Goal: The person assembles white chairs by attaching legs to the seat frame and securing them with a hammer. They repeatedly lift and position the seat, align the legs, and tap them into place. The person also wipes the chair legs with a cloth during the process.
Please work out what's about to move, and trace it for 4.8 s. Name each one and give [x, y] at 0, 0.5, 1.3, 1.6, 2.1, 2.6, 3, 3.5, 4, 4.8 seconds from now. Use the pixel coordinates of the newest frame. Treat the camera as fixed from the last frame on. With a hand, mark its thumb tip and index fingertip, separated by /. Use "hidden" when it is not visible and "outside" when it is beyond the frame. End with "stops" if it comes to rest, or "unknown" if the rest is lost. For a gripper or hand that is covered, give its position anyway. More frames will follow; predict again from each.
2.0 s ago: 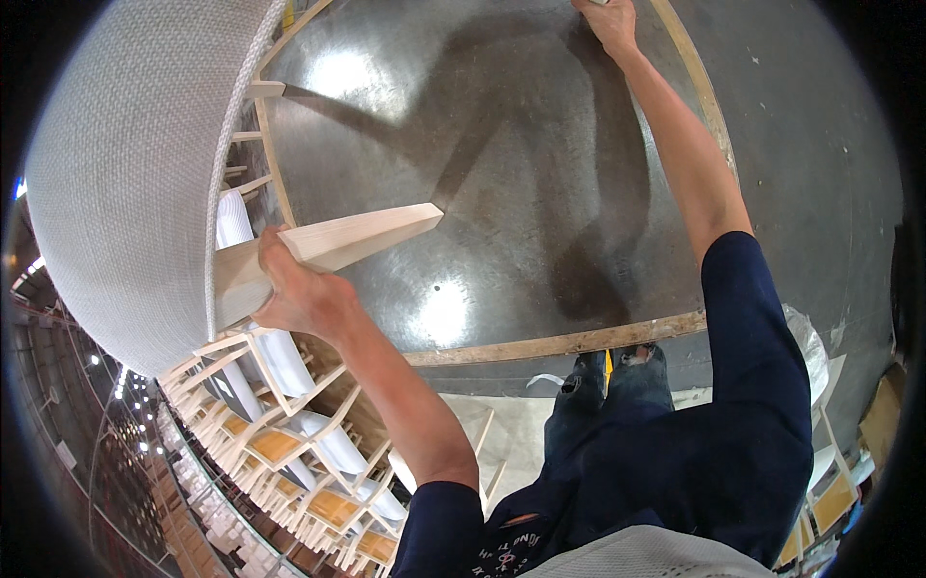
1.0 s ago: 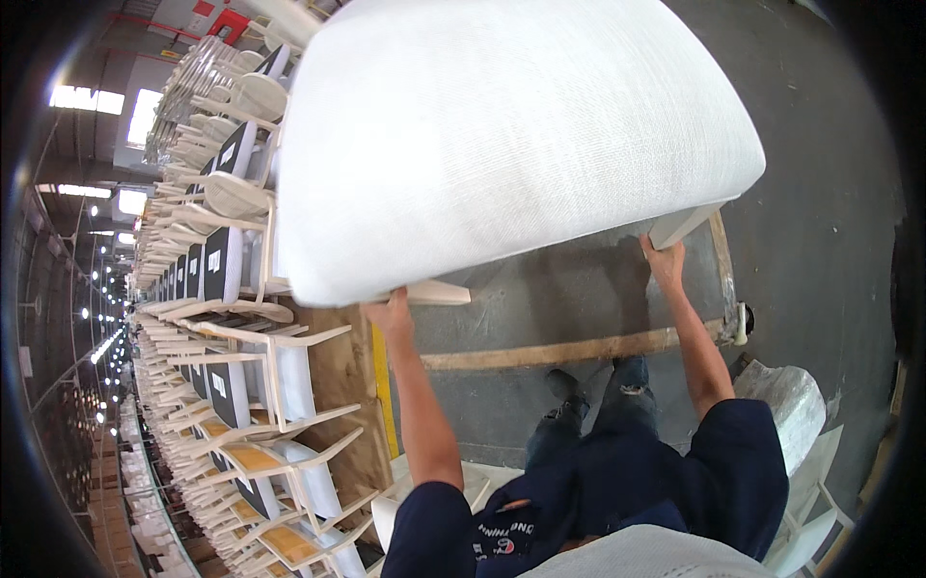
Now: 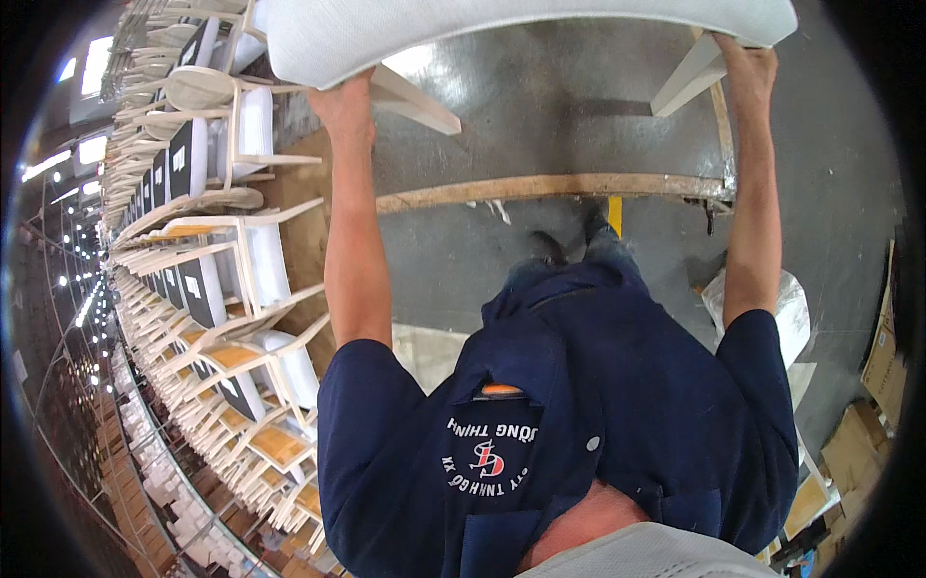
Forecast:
white upholstered wooden chair with cane back: [506, 12] outside outside outside outside outside outside outside outside outside
left hand: [373, 53]/[336, 44] [358, 54]/[333, 48] [378, 49]/[348, 42] [374, 49]/[351, 43] [411, 64]/[343, 81] [346, 68]/[317, 59] [348, 56]/[317, 49] [341, 57]/[320, 49] [340, 61]/[315, 52] [296, 62]/[269, 59]
right hand: [710, 35]/[716, 26] [687, 232]/[710, 230] [700, 18]/[717, 8] [699, 22]/[715, 12] [733, 74]/[743, 46] outside outside outside outside [550, 0]/outside

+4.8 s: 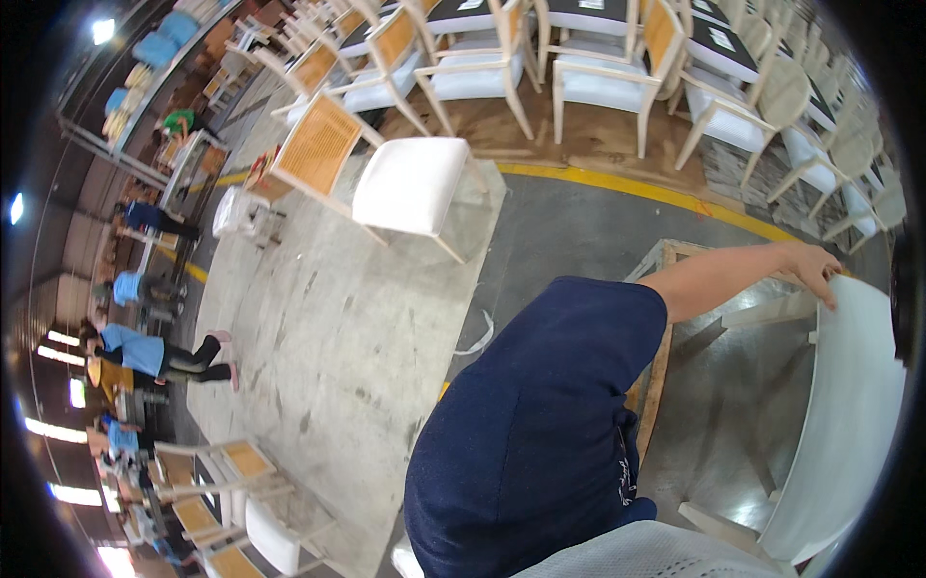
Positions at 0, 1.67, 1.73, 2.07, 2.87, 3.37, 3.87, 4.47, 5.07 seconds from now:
white upholstered wooden chair with cane back: [846, 419] [622, 398] [597, 402] [480, 476] outside outside outside outside outside
left hand: [827, 310]/[833, 273] [770, 250]/[780, 260] [777, 305]/[789, 305] outside outside [324, 556]/[330, 566] [324, 547]/[329, 558] [299, 564]/[304, 569] [297, 567]/[294, 574]
right hand: [778, 478]/[792, 469] [539, 486]/[558, 472] [525, 485]/[545, 471] [415, 532]/[440, 529] [376, 543]/[401, 551] [333, 549]/[346, 548] [302, 566]/outside outside outside

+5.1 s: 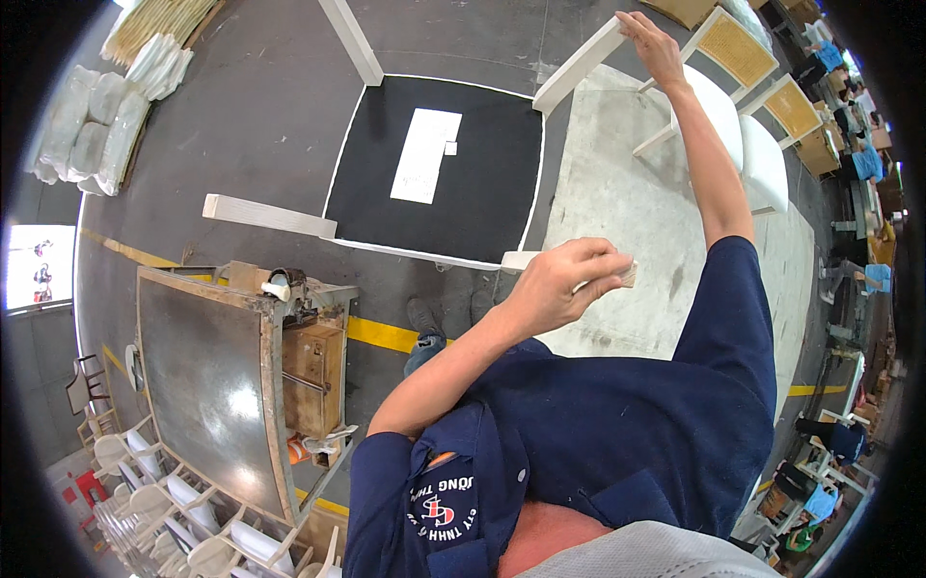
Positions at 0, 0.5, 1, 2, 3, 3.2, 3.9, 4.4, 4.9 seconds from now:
rolled white cloth: [275, 290] [275, 290] [275, 290] [275, 290] [275, 290] [275, 290] [244, 268] [177, 186] [172, 188]
left hand: [615, 290]/[626, 261] [620, 282]/[615, 248] [390, 309]/[382, 302] [368, 316]/[372, 314] [346, 414]/[346, 411] [340, 378]/[341, 372] [252, 266]/[248, 263] [206, 183]/[193, 183] [201, 176]/[187, 182]
right hand: [626, 31]/[618, 11] [617, 11]/[611, 12] [656, 21]/[648, 22] [661, 51]/[665, 37] [531, 373]/[536, 361] [490, 382]/[499, 368] [548, 372]/[556, 358] [623, 232]/[628, 219] [616, 234]/[619, 227]

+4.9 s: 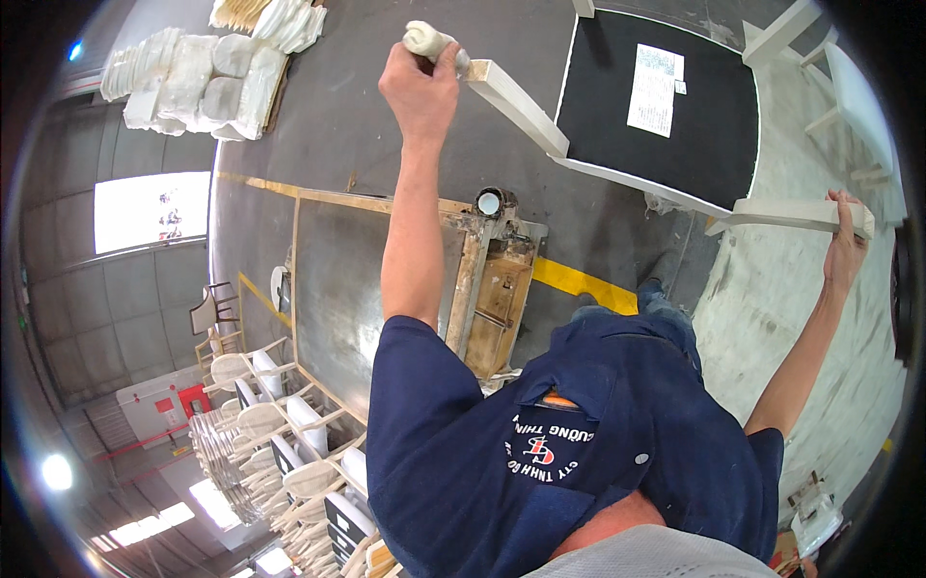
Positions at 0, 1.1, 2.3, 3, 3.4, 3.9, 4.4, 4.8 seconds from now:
rolled white cloth: [434, 45] [883, 190] hidden hidden outside outside outside outside
left hand: [465, 45]/[442, 51] [870, 199]/[876, 190] unknown
right hand: [841, 202]/[841, 196] [809, 192]/[810, 187] [808, 215]/[815, 213] [830, 234]/[828, 202] unknown

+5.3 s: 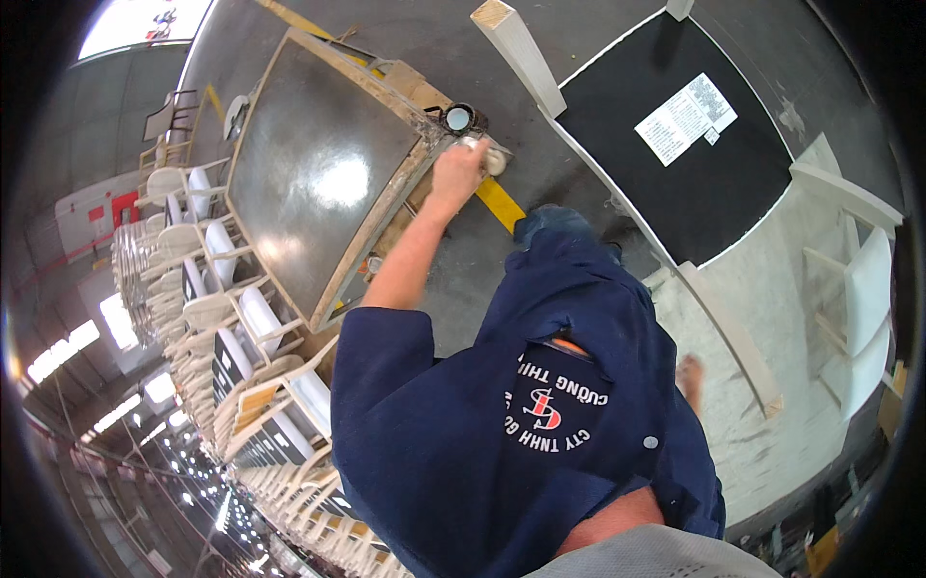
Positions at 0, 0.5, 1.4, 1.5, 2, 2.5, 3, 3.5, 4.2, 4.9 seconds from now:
rolled white cloth: [485, 156] [467, 133] [458, 125] [458, 123] [452, 118] [445, 114] [456, 121] stops
steel-handled hammer: hidden hidden hidden hidden hidden hidden hidden hidden [479, 226] [844, 212]
left hand: [481, 160]/[490, 143] [461, 124]/[461, 119] [474, 115]/[472, 105] [479, 112]/[479, 104] [456, 128]/[456, 116] [473, 132]/[473, 123] [486, 173]/[488, 156] [433, 220]/[425, 222] [468, 251]/[463, 249] [847, 227]/[857, 206]
right hand: [690, 354]/[690, 350] [591, 352]/[598, 349] [573, 289]/[578, 276] [583, 305]/[590, 295] [582, 334]/[587, 330] [592, 340]/[598, 335] [598, 336]/[605, 332] [595, 351]/[603, 348] [680, 356]/[682, 353] unknown

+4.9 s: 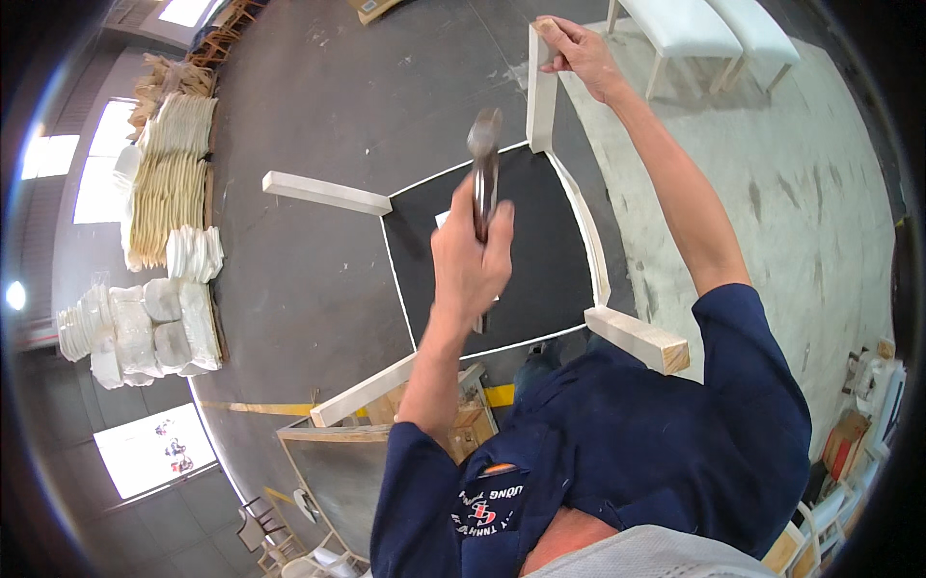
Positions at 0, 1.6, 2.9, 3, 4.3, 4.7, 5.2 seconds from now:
steel-handled hammer: [483, 210] [430, 81] [444, 34] [448, 28] [460, 18] [466, 26] [491, 38]
left hand: [498, 208]/[482, 177] [490, 23]/outside [524, 12]/outside [532, 6]/outside [526, 0]/outside outside [549, 20]/outside

